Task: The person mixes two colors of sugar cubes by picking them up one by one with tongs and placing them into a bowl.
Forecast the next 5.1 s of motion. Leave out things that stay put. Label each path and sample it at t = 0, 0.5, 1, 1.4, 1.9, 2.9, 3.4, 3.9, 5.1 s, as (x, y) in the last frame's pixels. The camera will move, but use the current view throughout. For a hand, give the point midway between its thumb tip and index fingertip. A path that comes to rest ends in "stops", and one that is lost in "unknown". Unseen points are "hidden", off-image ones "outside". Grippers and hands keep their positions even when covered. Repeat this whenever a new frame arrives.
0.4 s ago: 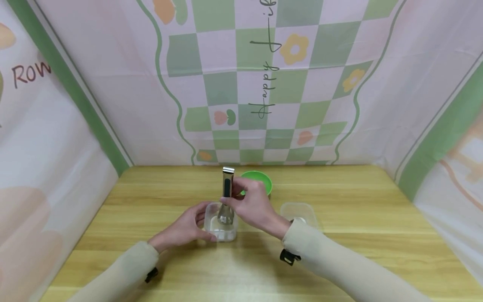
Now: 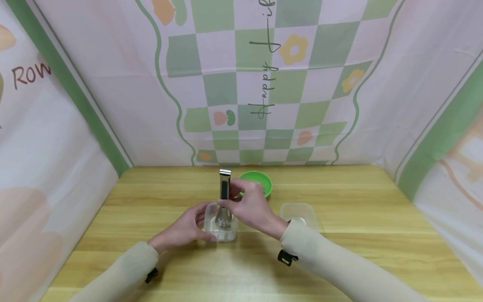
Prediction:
metal tongs with black grip: (224, 199) (226, 200) (227, 195) (236, 182) (260, 160) (274, 158) (266, 161) (240, 182) (223, 195)
right hand: (230, 199) (231, 200) (233, 195) (242, 183) (266, 161) (280, 156) (272, 160) (245, 181) (228, 197)

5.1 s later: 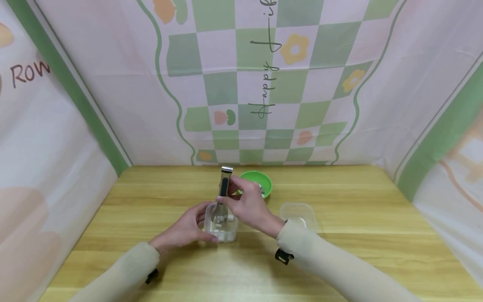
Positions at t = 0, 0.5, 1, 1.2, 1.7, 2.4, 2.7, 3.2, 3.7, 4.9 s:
metal tongs with black grip: (223, 195) (223, 197) (223, 197) (226, 192) (238, 177) (268, 153) (270, 155) (268, 159) (242, 176) (225, 199)
white sugar cube: hidden (220, 220) (220, 220) (220, 220) hidden hidden hidden (246, 194) stops
right hand: (229, 197) (229, 197) (230, 197) (232, 191) (244, 178) (275, 150) (277, 151) (274, 155) (247, 178) (231, 200)

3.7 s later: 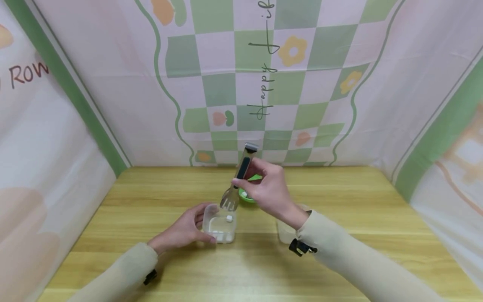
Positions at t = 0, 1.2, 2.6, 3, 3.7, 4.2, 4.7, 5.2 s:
metal tongs with black grip: (240, 177) (224, 200) (239, 179) (262, 158) (268, 159) (247, 170) (226, 197) (224, 199)
right hand: (245, 179) (230, 200) (245, 177) (269, 156) (276, 155) (253, 170) (232, 197) (230, 199)

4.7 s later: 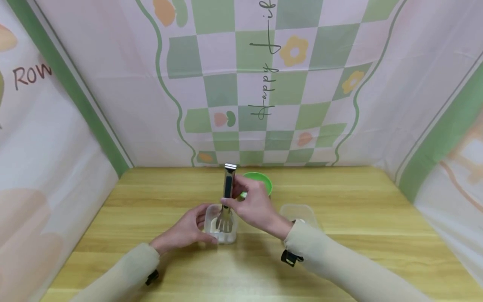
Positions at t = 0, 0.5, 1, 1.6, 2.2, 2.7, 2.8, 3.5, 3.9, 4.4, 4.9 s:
metal tongs with black grip: (227, 197) (225, 199) (226, 200) (226, 200) (237, 181) (263, 160) (266, 159) (271, 161) (252, 171) (225, 198) (219, 203)
white sugar cube: hidden hidden hidden (226, 225) hidden hidden hidden (256, 196) hidden hidden hidden
right hand: (233, 197) (231, 200) (232, 200) (232, 200) (243, 179) (269, 159) (272, 157) (277, 158) (258, 170) (230, 198) (224, 203)

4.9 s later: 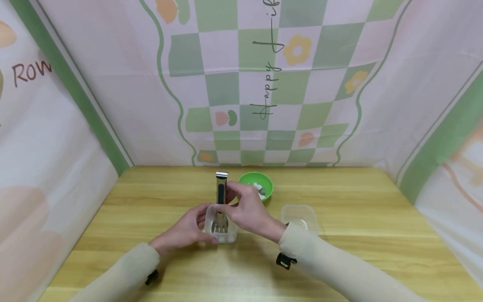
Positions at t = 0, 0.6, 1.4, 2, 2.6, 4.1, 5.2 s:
metal tongs with black grip: (220, 203) (225, 196) (223, 202) (245, 176) (274, 157) (228, 198) (224, 200)
white sugar cube: (220, 235) (219, 230) (221, 227) (239, 211) (257, 195) hidden hidden
right hand: (225, 203) (231, 197) (229, 200) (251, 174) (281, 153) (234, 200) (229, 201)

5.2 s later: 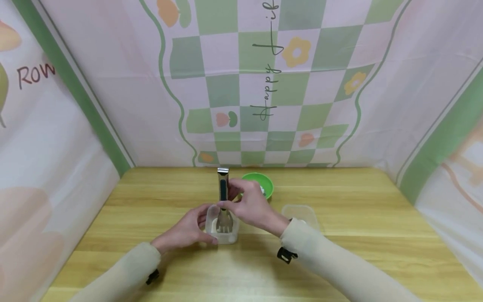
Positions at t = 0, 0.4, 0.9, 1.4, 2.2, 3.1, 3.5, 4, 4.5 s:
metal tongs with black grip: (224, 200) (224, 203) (228, 198) (242, 176) (268, 158) (256, 161) (233, 184) (224, 201) (220, 203)
white sugar cube: (223, 239) (224, 233) (226, 225) (240, 212) (262, 192) hidden hidden hidden hidden
right hand: (230, 201) (230, 203) (234, 197) (250, 175) (275, 155) (262, 159) (239, 184) (229, 202) (226, 208)

